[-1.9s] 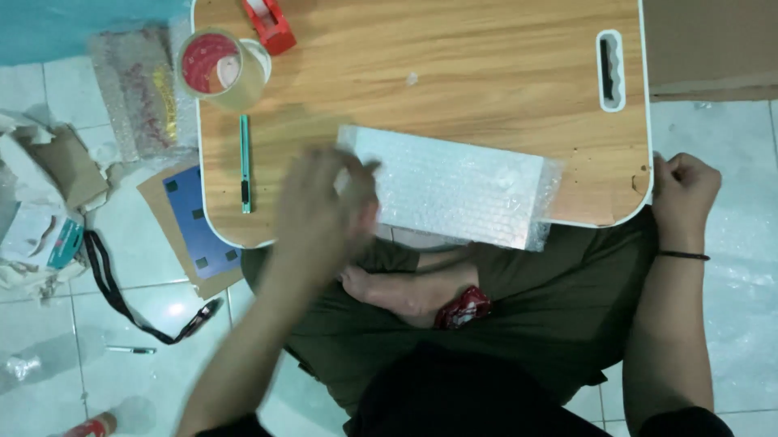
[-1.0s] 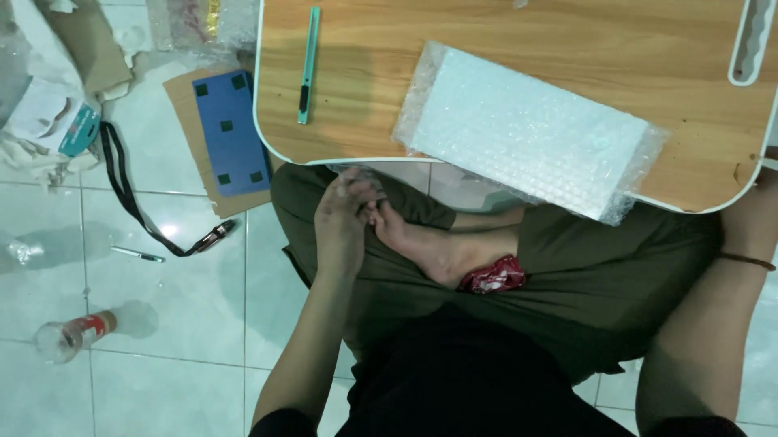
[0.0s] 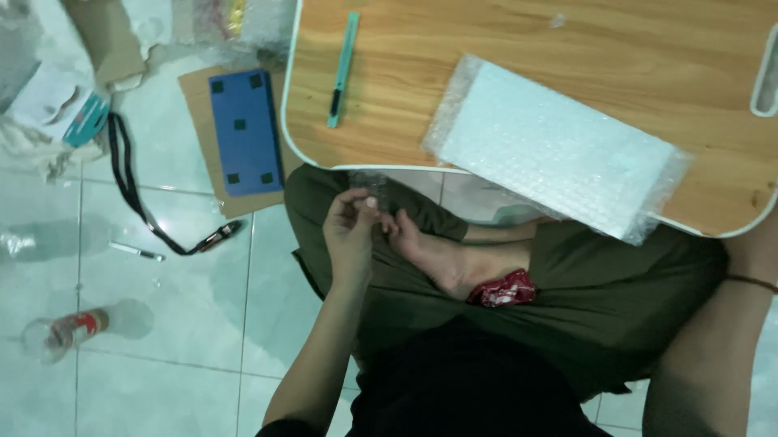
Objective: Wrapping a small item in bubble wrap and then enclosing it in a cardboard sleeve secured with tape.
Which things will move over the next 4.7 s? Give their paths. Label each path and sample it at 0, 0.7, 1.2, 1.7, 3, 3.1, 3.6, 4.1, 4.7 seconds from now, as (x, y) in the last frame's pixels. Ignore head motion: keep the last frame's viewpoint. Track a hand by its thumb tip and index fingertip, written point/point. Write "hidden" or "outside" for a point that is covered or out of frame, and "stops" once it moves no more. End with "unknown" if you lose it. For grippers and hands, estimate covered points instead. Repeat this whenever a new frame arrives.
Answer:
strip of clear tape: (370, 189) (365, 187) (365, 183) (375, 191) (427, 271) (433, 291) (441, 311) (445, 308) (479, 299)
left hand: (370, 201)/(368, 194) (370, 180)/(373, 184) (380, 180)/(380, 184) (374, 196)/(379, 200) (433, 250)/(422, 244) (431, 263)/(431, 259) (426, 268)/(444, 287) (435, 274)/(446, 275) (473, 280)/(479, 264)

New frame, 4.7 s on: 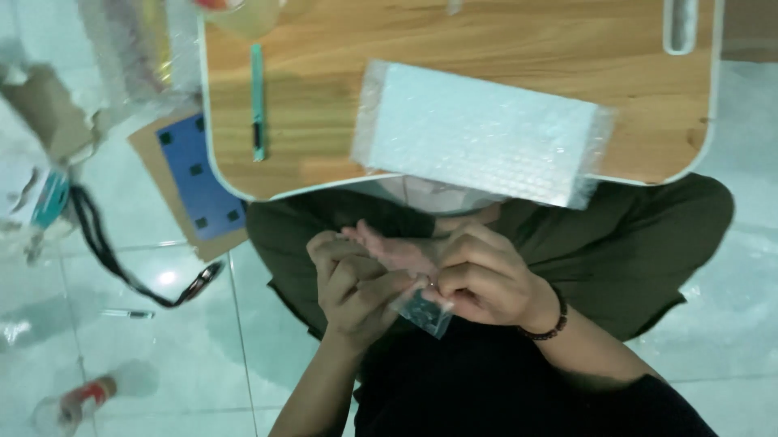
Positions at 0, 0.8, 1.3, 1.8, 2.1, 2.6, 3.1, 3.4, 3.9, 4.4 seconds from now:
strip of clear tape: (423, 307) (525, 285) (520, 268) (493, 272) (491, 271) (485, 268) stops
left hand: (417, 289)/(420, 273) (518, 271)/(515, 263) (513, 269)/(509, 262) (488, 266)/(480, 262) (484, 267)/(477, 262) (480, 267)/(474, 265) (478, 271)/(472, 270) (478, 270)/(471, 270) (478, 270)/(474, 269) (473, 265)/(466, 266)
right hand: (428, 292)/(437, 289) (527, 277)/(557, 286) (528, 268)/(538, 264) (500, 271)/(507, 269) (499, 270)/(508, 271) (493, 267)/(504, 273) (490, 268)/(515, 270) (490, 272)/(511, 264) (488, 269)/(506, 263) (496, 257)/(497, 253)

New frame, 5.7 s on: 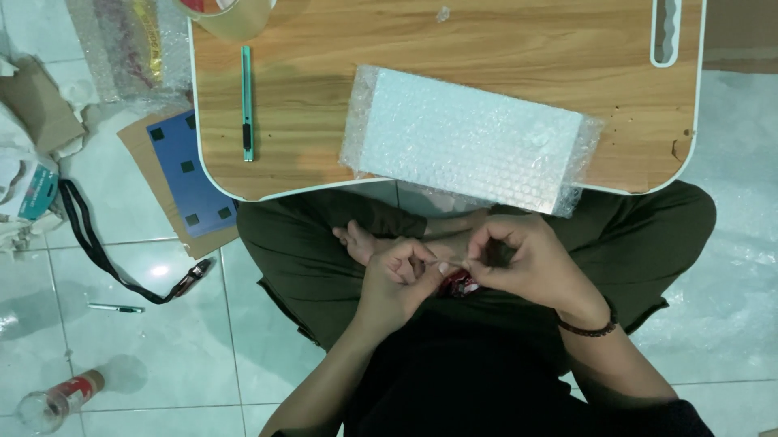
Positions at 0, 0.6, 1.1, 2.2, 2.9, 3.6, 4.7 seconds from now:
strip of clear tape: (452, 267) (457, 276) (399, 234) (327, 198) (322, 204) (324, 215) (311, 204)
left hand: (446, 269)/(435, 270) (450, 281)/(442, 280) (388, 238)/(387, 241) (329, 200)/(336, 212) (325, 202)/(334, 209) (326, 223)/(337, 229) (317, 204)/(329, 215)
right hand: (469, 269)/(473, 264) (472, 275)/(483, 276) (468, 256)/(484, 246) (324, 206)/(332, 189) (324, 197)/(328, 188) (343, 224)/(348, 190) (321, 162)/(333, 167)

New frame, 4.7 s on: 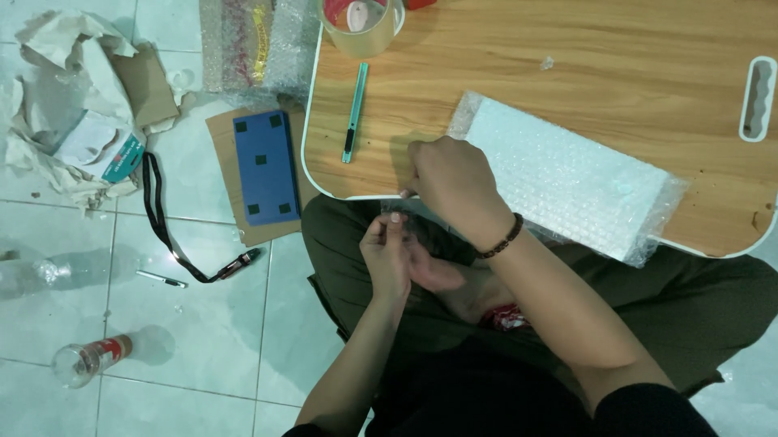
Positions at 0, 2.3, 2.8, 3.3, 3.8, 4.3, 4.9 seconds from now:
right hand: (416, 175)/(426, 181) (760, 99)/(749, 99) outside outside outside outside outside

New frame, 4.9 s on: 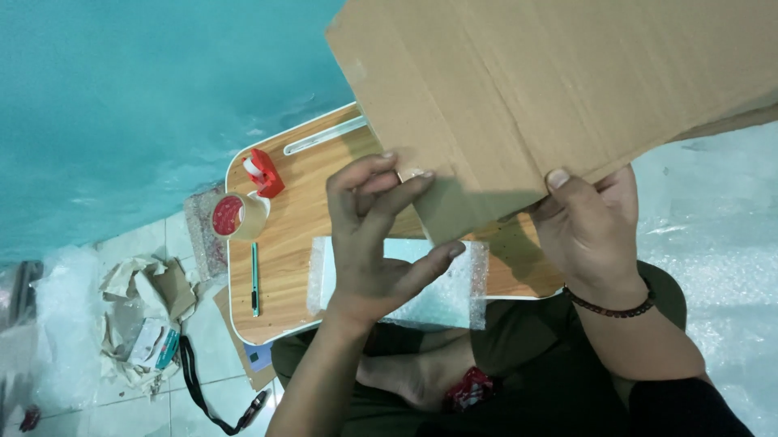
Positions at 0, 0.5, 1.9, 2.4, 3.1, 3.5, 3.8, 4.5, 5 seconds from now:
white bubble-wrapped flat package: (399, 282) (399, 282) (399, 282) (399, 282) (382, 269) (346, 266) (341, 267) (294, 262) (395, 230)
creased brown cardboard sheet: (559, 67) (564, 66) (438, 202) (555, 149) (410, 179) (383, 208) (418, 218) (419, 210) (400, 196)
left hand: (463, 244)/(428, 179) (427, 216)/(401, 171) (243, 226)/(241, 205) (412, 316)/(401, 260) (413, 309)/(404, 275) (412, 305)/(406, 273) (404, 310)/(406, 284) (295, 296)/(291, 260) (425, 259)/(422, 221)
right hand: (559, 181)/(566, 148) (532, 186)/(538, 158) (631, 233)/(618, 195) (625, 255)/(632, 227) (485, 257)/(498, 235) (443, 297)/(442, 290) (469, 325)/(477, 292) (446, 331)/(442, 323) (431, 328)/(420, 339)

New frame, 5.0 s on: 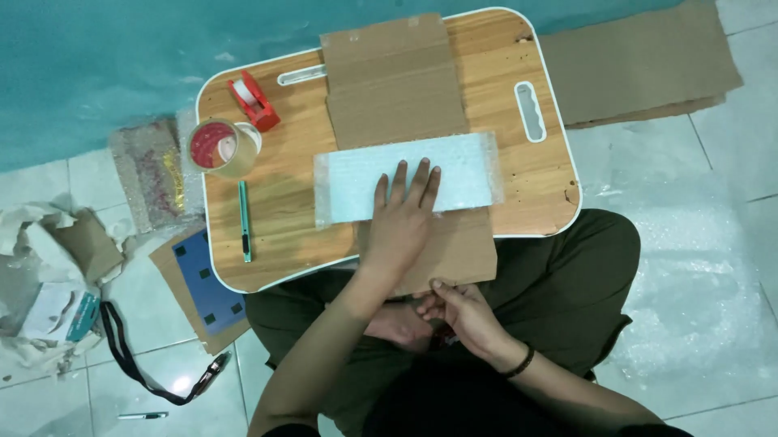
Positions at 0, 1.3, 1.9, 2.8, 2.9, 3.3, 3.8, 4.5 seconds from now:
white bubble-wrapped flat package: (408, 178) (413, 187) (406, 179) (407, 189) (408, 190) (421, 191) (530, 92) (628, 117)
creased brown cardboard sheet: (407, 143) (405, 143) (394, 136) (392, 134) (394, 134) (410, 136) (418, 142) (431, 192)
left hand: (436, 210)/(437, 170) (368, 222)/(324, 189) (378, 233)/(355, 200) (373, 218)/(330, 195) (373, 217)/(331, 196) (362, 218)/(328, 179) (472, 249)/(417, 191) (368, 159)/(377, 133)
right hand: (436, 280)/(423, 293) (489, 210)/(509, 173) (465, 209)/(478, 178) (450, 222)/(477, 154) (450, 222)/(477, 154) (486, 195)/(508, 158) (594, 157)/(606, 137) (682, 188)/(691, 186)

